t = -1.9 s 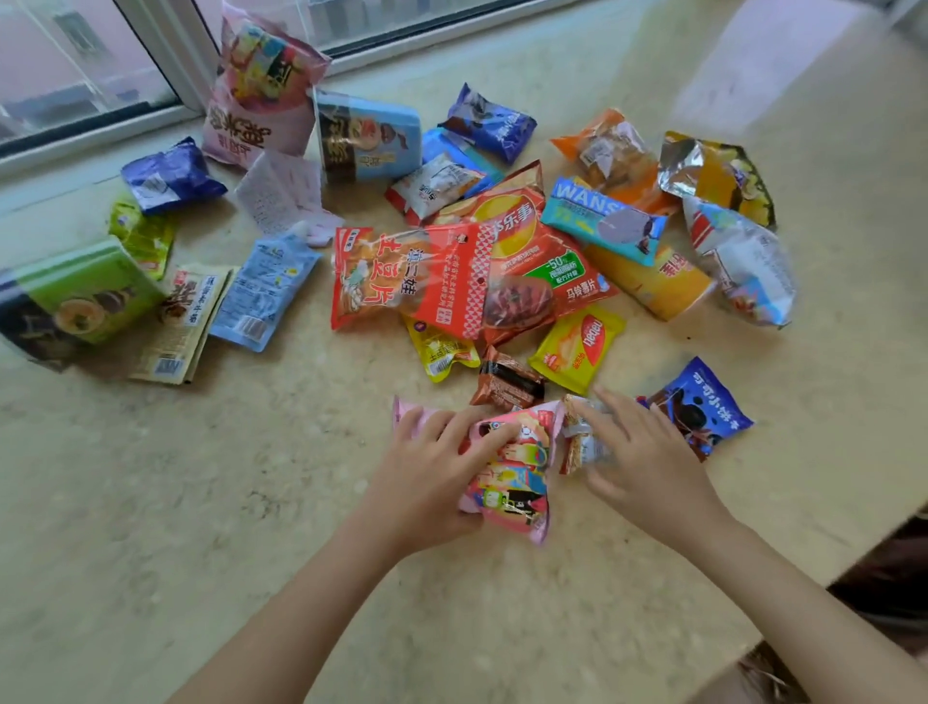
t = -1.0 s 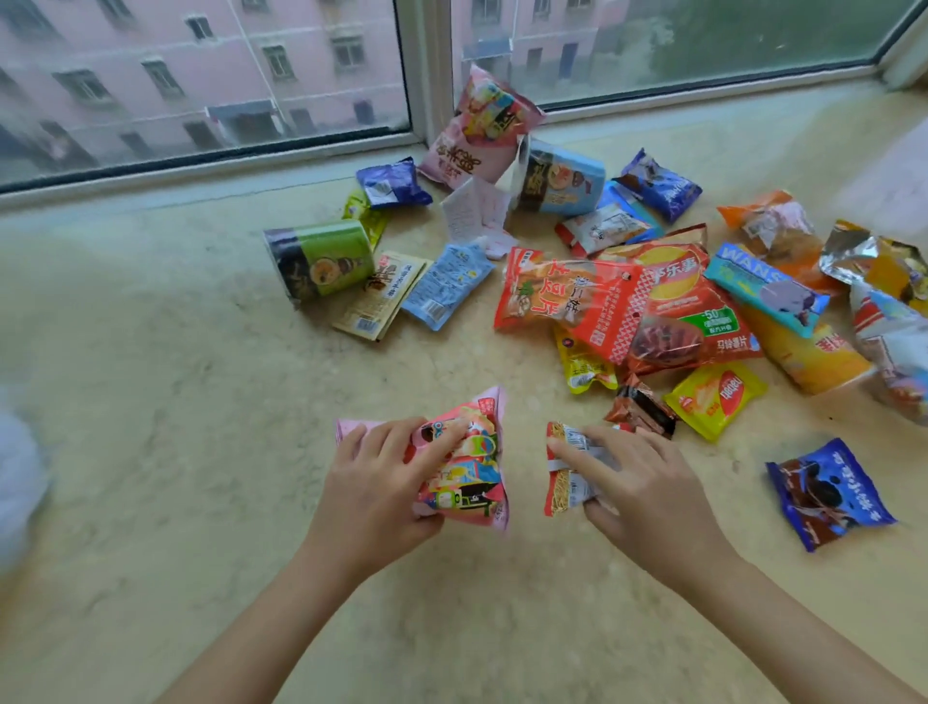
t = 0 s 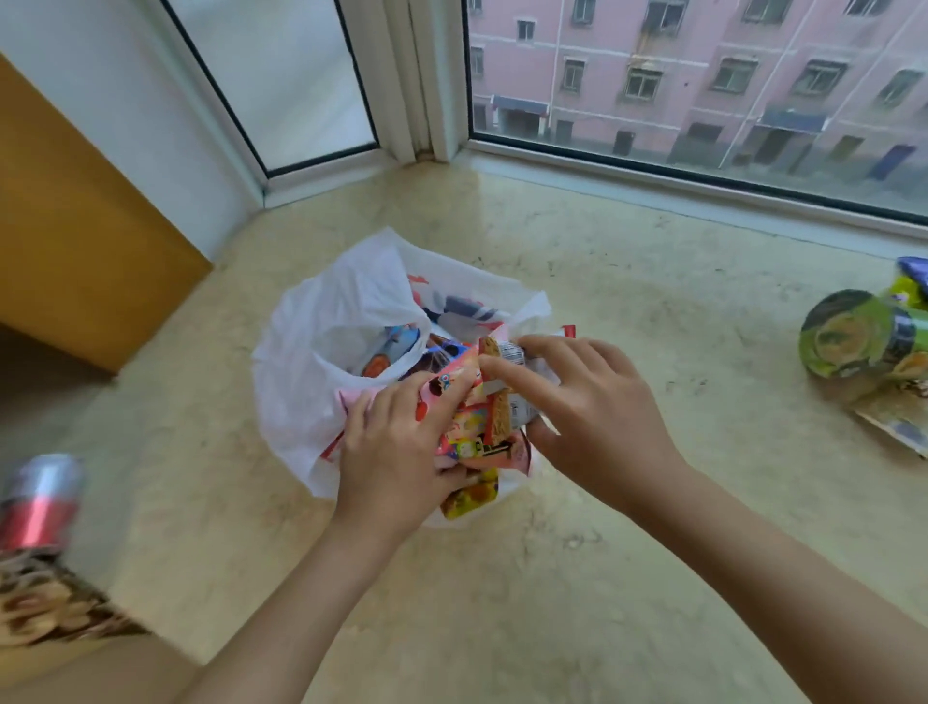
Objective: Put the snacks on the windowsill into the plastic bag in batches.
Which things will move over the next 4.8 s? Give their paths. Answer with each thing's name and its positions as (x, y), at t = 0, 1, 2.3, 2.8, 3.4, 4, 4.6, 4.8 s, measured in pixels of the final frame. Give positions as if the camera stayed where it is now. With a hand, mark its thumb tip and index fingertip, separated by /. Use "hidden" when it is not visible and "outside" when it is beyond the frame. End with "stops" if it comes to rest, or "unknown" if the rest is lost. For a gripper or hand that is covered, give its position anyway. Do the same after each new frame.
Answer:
pink corn snack bag: (442, 414) (407, 441) (340, 371) stops
small silver and red snack packet: (515, 385) (461, 353) (387, 298) stops
white plastic bag: (384, 363) (384, 363) (384, 363) (398, 372) (406, 373) stops
left hand: (479, 470)/(459, 374) (406, 345)/(405, 330) (423, 392)/(445, 348) (511, 412)/(506, 358) (530, 380)/(521, 344) (848, 432)/(872, 380) (917, 492)/(922, 424) (885, 468)/(902, 422)
right hand: (546, 407)/(493, 355) (453, 460)/(415, 367) (508, 429)/(488, 381) (612, 419)/(574, 386) (629, 373)/(585, 343) (916, 486)/outside outside outside

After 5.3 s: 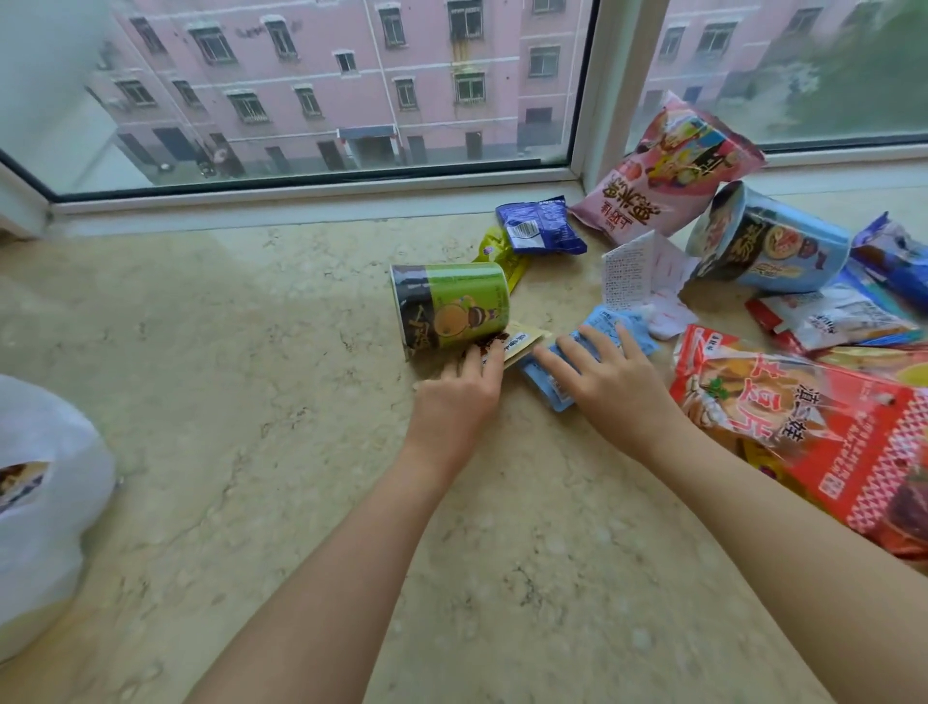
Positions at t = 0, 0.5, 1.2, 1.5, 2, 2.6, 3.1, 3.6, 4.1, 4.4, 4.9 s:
flat beige snack packet: (510, 348) (384, 409) outside outside outside outside stops
light blue snack pouch: (583, 356) (523, 399) outside outside outside outside stops
green instant noodle cup: (450, 306) (450, 306) (450, 306) (450, 306) (450, 306) (450, 306) (450, 306) (450, 306) (454, 301) (431, 311) (406, 301)
left hand: (456, 405)/(486, 360) (321, 451)/(379, 410) outside outside outside outside (127, 465)/(142, 396) (447, 400)/(445, 318) (463, 321)/(471, 247) (413, 322)/(473, 295) (439, 298)/(365, 221)
right hand: (585, 374)/(552, 348) (536, 400)/(501, 389) outside outside outside outside (247, 508)/(256, 427) (569, 428)/(572, 380) (619, 425)/(618, 369) (550, 346)/(550, 297) (513, 277)/(521, 232)

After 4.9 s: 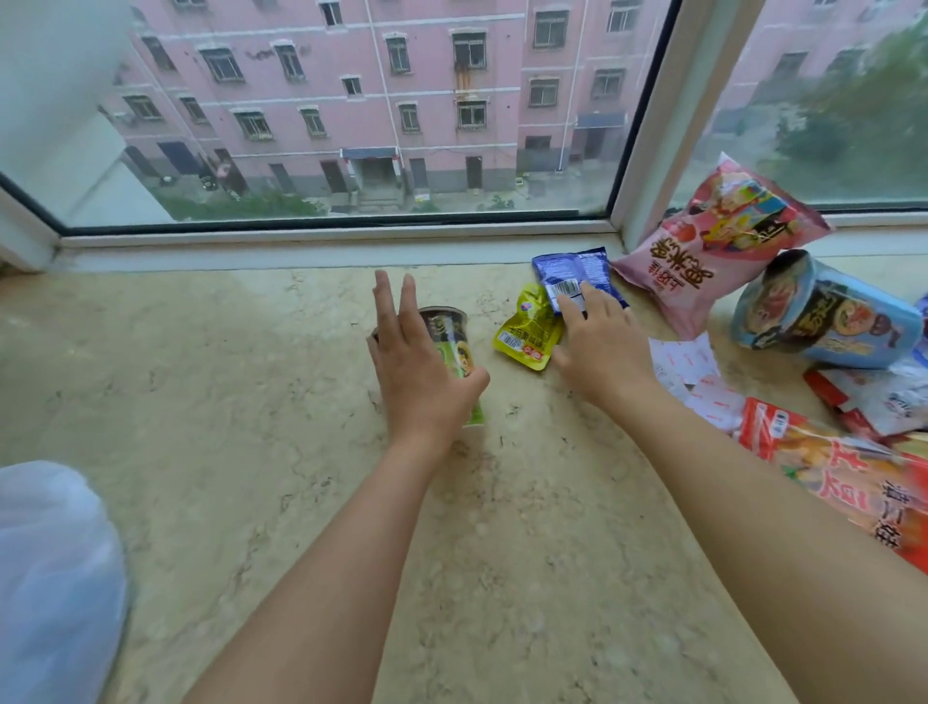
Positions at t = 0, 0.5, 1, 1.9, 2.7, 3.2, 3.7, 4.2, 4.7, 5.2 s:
white plastic bag: (55, 581) (55, 581) (55, 581) (55, 581) (55, 581) (55, 581) (55, 581) (163, 545) (149, 558) (101, 586)
green instant noodle cup: (442, 363) (438, 368) (435, 366) (419, 376) outside outside outside outside outside outside
dark blue cookie packet: (577, 279) (573, 274) (519, 316) (494, 359) (234, 550) outside outside outside outside outside
yellow-green snack pouch: (529, 327) (529, 327) (501, 352) (512, 313) (256, 437) outside outside outside outside outside
left hand: (482, 364)/(406, 282) (475, 358)/(421, 295) (469, 358)/(415, 301) (455, 360)/(356, 315) outside outside outside outside unknown
right hand: (555, 338)/(563, 290) (553, 309)/(571, 271) (501, 327)/(521, 303) (493, 357)/(541, 296) (202, 565)/(224, 444) outside outside outside outside outside

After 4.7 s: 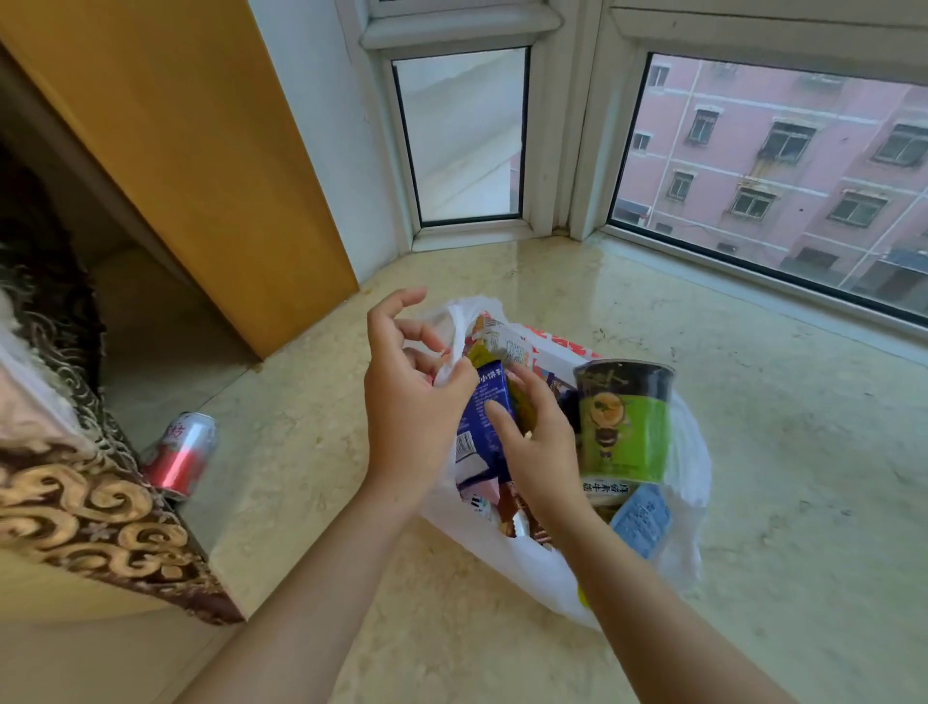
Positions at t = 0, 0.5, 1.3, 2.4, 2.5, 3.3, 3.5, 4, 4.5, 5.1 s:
white plastic bag: (558, 464) (563, 469) (541, 463) (501, 444) stops
green instant noodle cup: (625, 420) (659, 419) (546, 429) (608, 444) stops
dark blue cookie packet: (481, 424) (490, 525) stops
yellow-green snack pouch: (490, 356) (514, 457) stops
left hand: (471, 356)/(428, 293) (452, 369)/(424, 308) (498, 344)/(497, 311) outside outside outside outside outside outside outside
right hand: (489, 401)/(507, 360) (562, 396)/(570, 363) (539, 472)/(534, 402) outside outside outside outside outside outside outside

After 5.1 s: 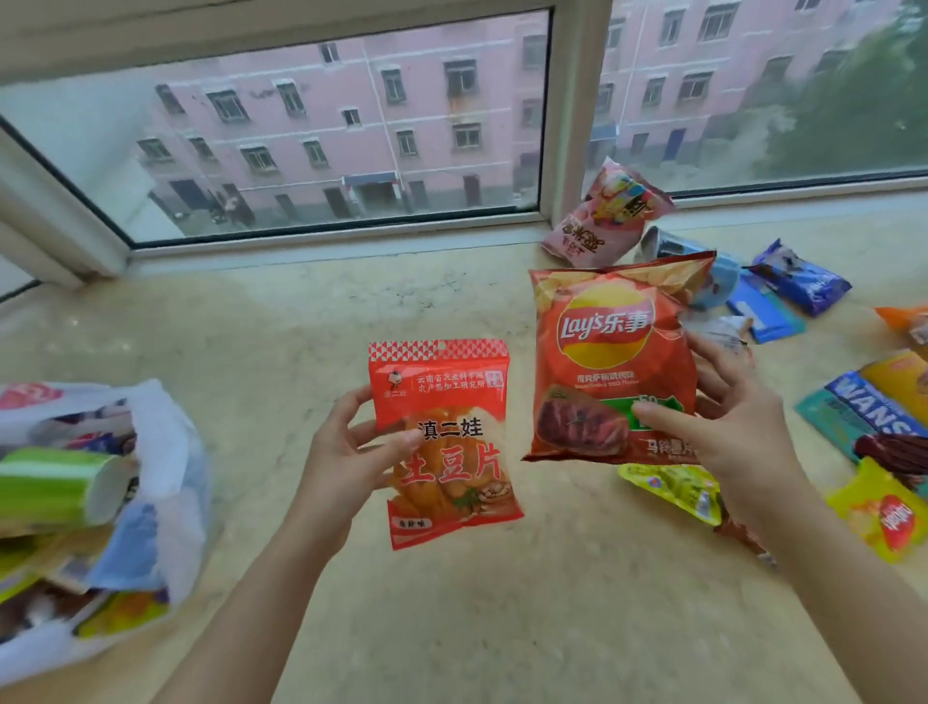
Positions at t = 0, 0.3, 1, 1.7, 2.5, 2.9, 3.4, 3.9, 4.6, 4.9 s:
white plastic bag: (87, 523) (87, 523) (87, 523) (8, 532) (63, 517) (76, 513) (67, 532) stops
red checkered potato slice packet: (444, 440) (250, 485) outside outside hidden hidden hidden hidden hidden hidden
red Lay's chip bag: (615, 360) (401, 381) (51, 435) (64, 535) outside (9, 621) stops
small brown snack packet: (742, 534) (742, 534) (742, 534) (742, 534) (742, 534) (742, 534) (742, 534) (742, 534) (749, 516) (743, 516)
left hand: (421, 432)/(396, 385) (196, 488)/(162, 441) outside outside outside outside (168, 492)/(138, 417) (467, 495)/(465, 410) (664, 542)/(701, 479) (671, 533)/(683, 473)
right hand: (631, 415)/(669, 331) (383, 450)/(447, 337) outside outside outside outside/(12, 488) (207, 507)/(239, 442) (532, 502)/(551, 444) (742, 574)/(754, 503) (758, 558)/(742, 498)

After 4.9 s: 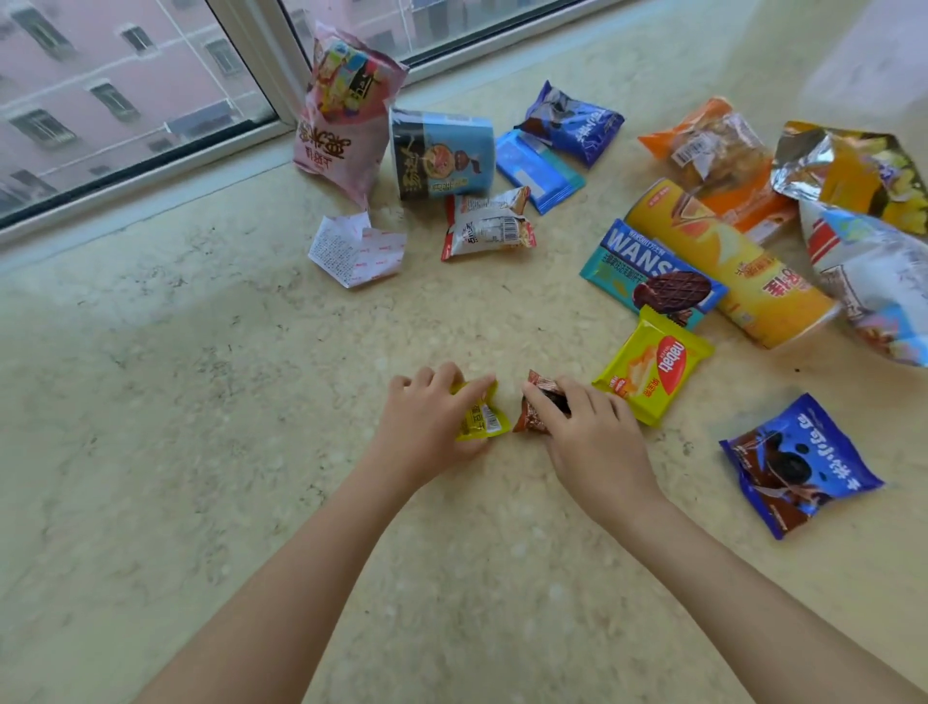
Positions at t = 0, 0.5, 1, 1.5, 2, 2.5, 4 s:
small yellow snack pouch: (476, 411) (259, 459) outside outside outside stops
small brown snack packet: (542, 406) (338, 464) outside outside outside outside outside
left hand: (478, 450)/(479, 385) (280, 486)/(235, 423) outside outside outside outside unknown
right hand: (561, 442)/(536, 390) (381, 492)/(350, 437) outside outside outside outside outside

